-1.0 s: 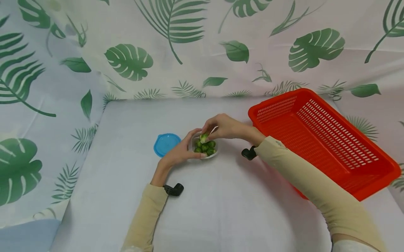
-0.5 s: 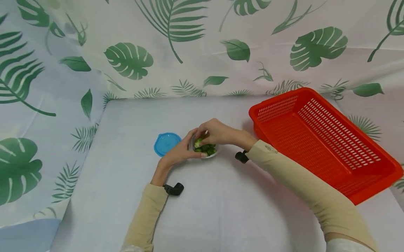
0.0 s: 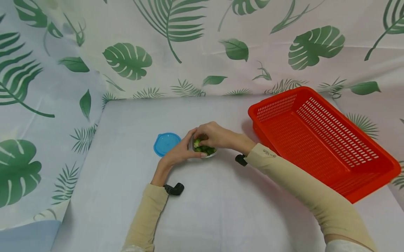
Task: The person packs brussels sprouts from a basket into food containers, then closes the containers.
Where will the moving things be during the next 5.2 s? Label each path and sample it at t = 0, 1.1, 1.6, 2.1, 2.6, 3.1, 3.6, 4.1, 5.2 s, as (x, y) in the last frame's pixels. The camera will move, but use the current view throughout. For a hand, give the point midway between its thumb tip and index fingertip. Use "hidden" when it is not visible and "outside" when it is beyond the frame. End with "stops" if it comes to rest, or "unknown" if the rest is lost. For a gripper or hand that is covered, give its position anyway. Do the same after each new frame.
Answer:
round blue plastic lid: (167, 145) (167, 145) (167, 145) (167, 145) (167, 145) (167, 145) (168, 145) (167, 148) (183, 133)
left hand: (209, 139) (209, 139) (210, 140) (210, 140) (207, 139) (183, 140) (181, 143) (180, 141) (186, 136)
right hand: (204, 142) (206, 143) (206, 142) (213, 139) (215, 142) stops

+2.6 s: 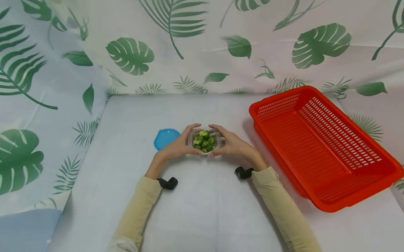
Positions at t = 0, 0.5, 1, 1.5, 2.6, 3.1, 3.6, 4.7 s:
round blue plastic lid: (167, 140) (167, 140) (168, 141) (167, 144) (182, 129) (201, 133) (204, 137) (204, 140)
left hand: (208, 137) (184, 136) (182, 140) (180, 138) (186, 133) (205, 145) (211, 149) (200, 133)

